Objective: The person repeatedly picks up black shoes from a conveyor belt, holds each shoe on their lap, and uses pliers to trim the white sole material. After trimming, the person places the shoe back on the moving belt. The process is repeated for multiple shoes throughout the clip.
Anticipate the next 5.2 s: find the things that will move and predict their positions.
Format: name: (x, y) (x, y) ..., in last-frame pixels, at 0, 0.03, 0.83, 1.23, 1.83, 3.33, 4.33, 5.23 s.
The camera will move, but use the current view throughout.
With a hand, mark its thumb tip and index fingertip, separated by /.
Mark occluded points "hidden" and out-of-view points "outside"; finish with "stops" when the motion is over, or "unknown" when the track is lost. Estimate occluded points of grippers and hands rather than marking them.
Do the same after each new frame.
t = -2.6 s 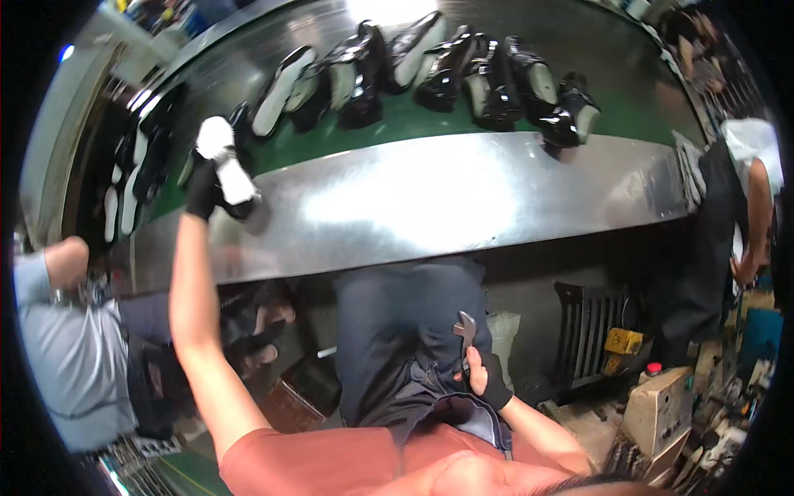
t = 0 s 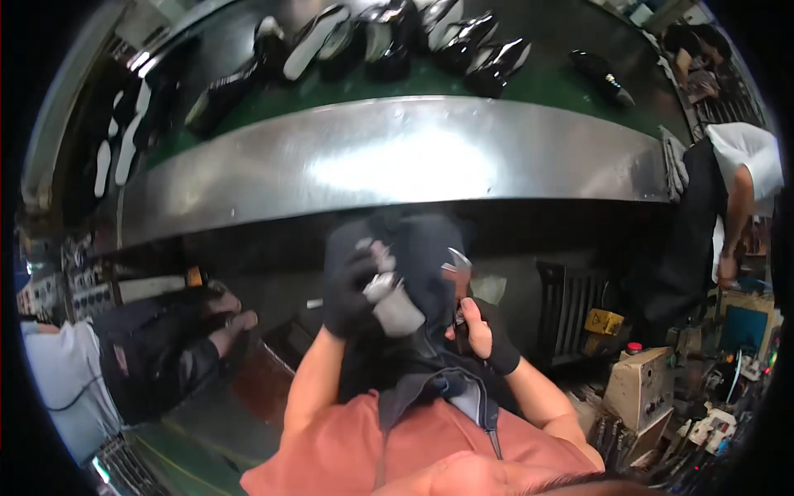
metal lasting pliers: (460, 278) (449, 286) (412, 294) (411, 289) (412, 299) (423, 271) (428, 297) (441, 322)
black shoe with white sole: (392, 301) (395, 301) (388, 299) (386, 292) (381, 298) (408, 289) (419, 286) (413, 291)
left hand: (385, 276)/(382, 264) (395, 268)/(393, 260) (365, 249)/(403, 259) (373, 241)/(401, 250) (378, 262)/(400, 265) (406, 273)/(386, 253) (407, 317)/(400, 285) (393, 346)/(383, 320)
right hand: (466, 301)/(447, 324) (460, 305)/(443, 329) (425, 318)/(420, 340) (422, 308)/(403, 311) (417, 320)/(413, 327) (430, 282)/(428, 310) (441, 312)/(460, 311) (452, 333)/(462, 335)

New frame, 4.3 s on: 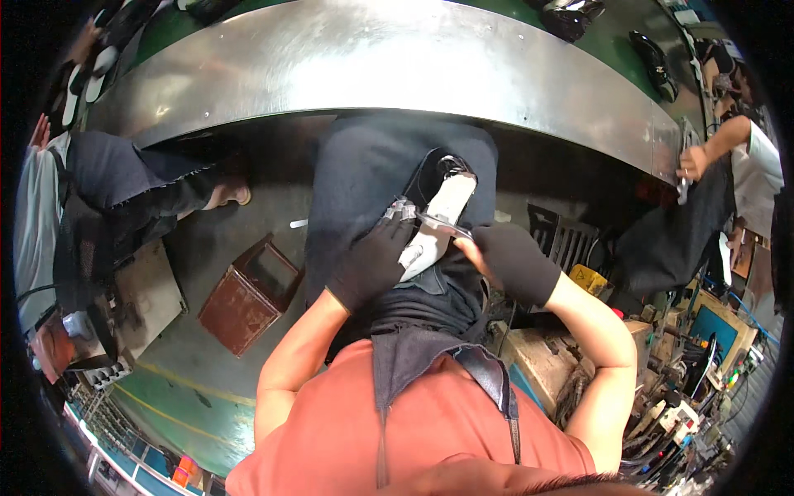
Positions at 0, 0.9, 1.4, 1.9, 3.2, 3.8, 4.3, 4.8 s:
metal lasting pliers: (442, 227) (447, 257) (435, 274) (442, 289) (425, 253) (432, 242) (440, 277) (434, 240)
black shoe with white sole: (434, 213) (421, 218) (430, 217) (429, 210) (440, 200) (411, 180) (416, 198) (420, 202)
left hand: (415, 248)/(410, 209) (392, 280)/(380, 248) (391, 249)/(404, 242) (412, 257)/(392, 229) (421, 257)/(405, 212) (399, 217)/(383, 187) (403, 220)/(383, 187) (390, 249)/(386, 213)
right hand: (457, 248)/(474, 248) (461, 272)/(467, 275) (458, 287)/(470, 285) (458, 304)/(479, 293) (450, 265)/(467, 265) (454, 261)/(470, 257) (461, 296)/(470, 293) (456, 257)/(464, 262)

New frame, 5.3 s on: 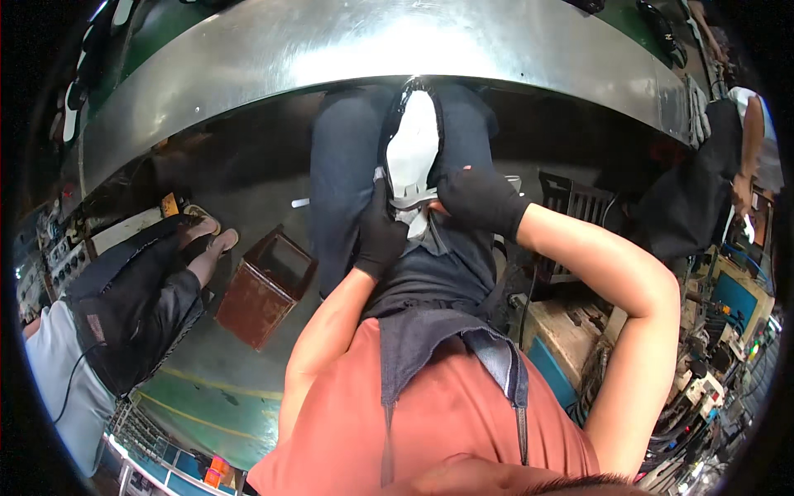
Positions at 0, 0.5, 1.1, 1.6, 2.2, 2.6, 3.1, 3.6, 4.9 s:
metal lasting pliers: (417, 200) (431, 214) (433, 207) (431, 190) (448, 193) (416, 193) (432, 179) (478, 204) hidden
black shoe with white sole: (412, 155) (413, 163) (403, 169) (411, 156) (413, 170) (423, 163) (424, 168) (405, 177) outside
black shoe with white sole: outside outside outside outside outside outside outside outside (640, 2)
left hand: (410, 207)/(384, 169) (402, 200)/(393, 169) (412, 206)/(408, 173) (374, 169)/(385, 156) (385, 173)/(411, 167) (428, 188)/(419, 160) (430, 197)/(410, 151) (412, 177)/(397, 133) (605, 8)/outside
right hand: (436, 208)/(453, 204) (450, 219)/(472, 201) (450, 223)/(466, 220) (454, 207)/(474, 201) (470, 213)/(483, 218) (444, 217)/(464, 201) (449, 213)/(477, 208) (484, 211)/(467, 245) (477, 211)/(459, 206)

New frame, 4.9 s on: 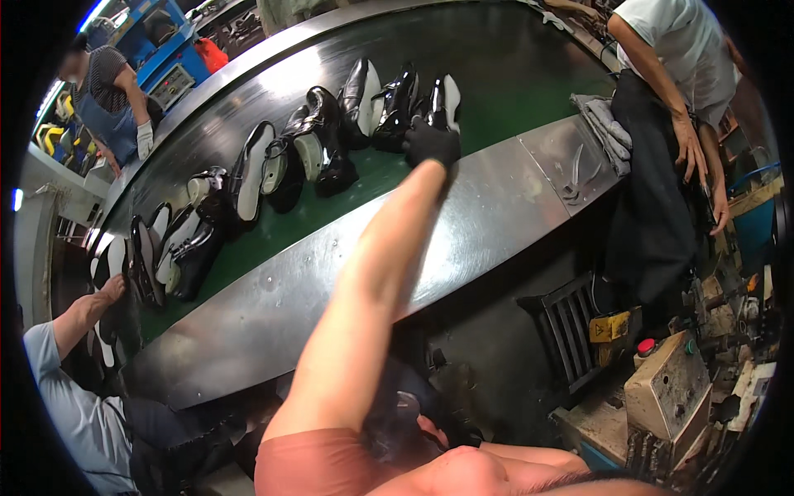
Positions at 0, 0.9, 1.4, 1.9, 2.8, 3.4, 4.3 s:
metal lasting pliers: hidden (405, 412) (340, 420) (354, 430) (380, 447) (371, 438) (373, 442)
black shoe with white sole: (440, 112) (291, 441) (307, 441) (327, 478) (340, 432) (358, 406) (359, 403)
left hand: (441, 132)/(419, 122) (298, 432)/(280, 407) (284, 412)/(311, 391) (333, 481)/(332, 451) (351, 469)/(326, 437) (380, 436)/(342, 411) (377, 444)/(345, 420)
right hand: (413, 416)/(405, 411) (410, 433)/(412, 445) (356, 437)/(348, 447) (416, 489)/(415, 479) (395, 461)/(403, 463) (388, 442)/(410, 433) (388, 450)/(407, 440)

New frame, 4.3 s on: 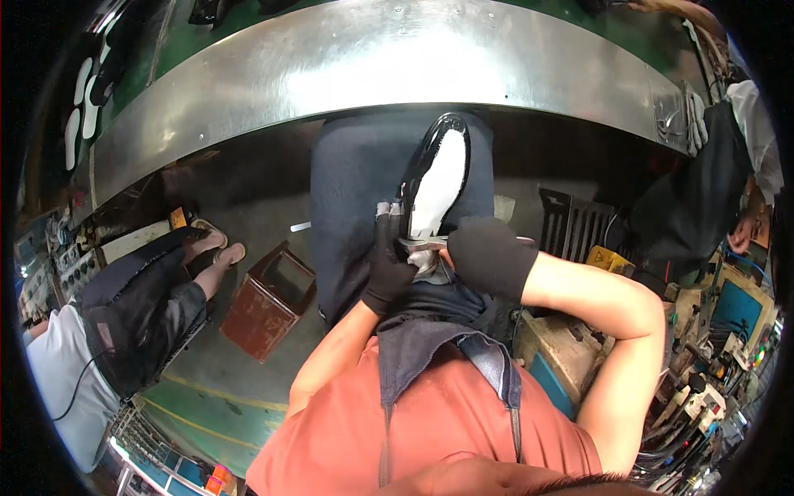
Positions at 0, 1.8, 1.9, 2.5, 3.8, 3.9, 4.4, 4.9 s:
metal lasting pliers: (424, 243) (403, 267) (394, 302) (488, 213) (471, 203) (468, 205) (490, 209) (508, 213)
black shoe with white sole: (435, 186) (421, 183) (420, 184) (375, 179) outside stops
black shoe with white sole: outside outside outside outside outside outside outside (407, 107)
left hand: (422, 249)/(393, 207) (432, 232)/(405, 171) (431, 232)/(403, 173) (362, 197)/(358, 171) outside (595, 7)/outside outside (344, 36)/(361, 25)
right hand: (443, 257)/(466, 252) (437, 264)/(447, 250) (431, 282)/(442, 266) (489, 226)/(472, 250) (502, 210)/(485, 204) (506, 211)/(487, 206) (510, 215)/(489, 215) (507, 225)/(483, 223)

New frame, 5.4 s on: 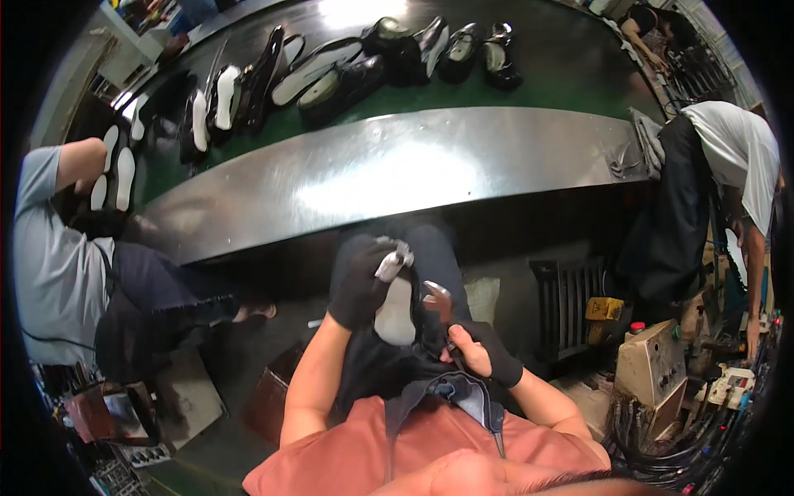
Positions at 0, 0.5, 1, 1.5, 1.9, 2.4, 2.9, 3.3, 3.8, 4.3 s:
metal lasting pliers: (439, 306) (419, 300) (413, 296) (409, 312) (410, 303) (413, 291) (427, 286) (420, 285) (422, 306) (396, 364)
black shoe with white sole: (396, 298) (401, 302) (403, 302) (401, 301) (407, 364) (409, 296) (419, 291) (412, 291) (410, 293) (420, 287)
left hand: (403, 262)/(405, 262) (386, 259)/(408, 264) (387, 247)/(410, 259) (377, 274)/(412, 277) (426, 395)/(393, 326) (373, 282)/(374, 271) (420, 311)/(390, 283) (392, 273)/(402, 264) (404, 322)/(375, 293) (425, 332)/(400, 301)
right hand: (454, 326)/(442, 347) (432, 317)/(418, 328) (415, 315)/(418, 324) (411, 339)/(411, 346) (436, 401)/(426, 392) (425, 306)/(422, 328) (440, 300)/(453, 308) (438, 290)/(455, 301) (436, 319)/(447, 319) (425, 361)/(432, 346)

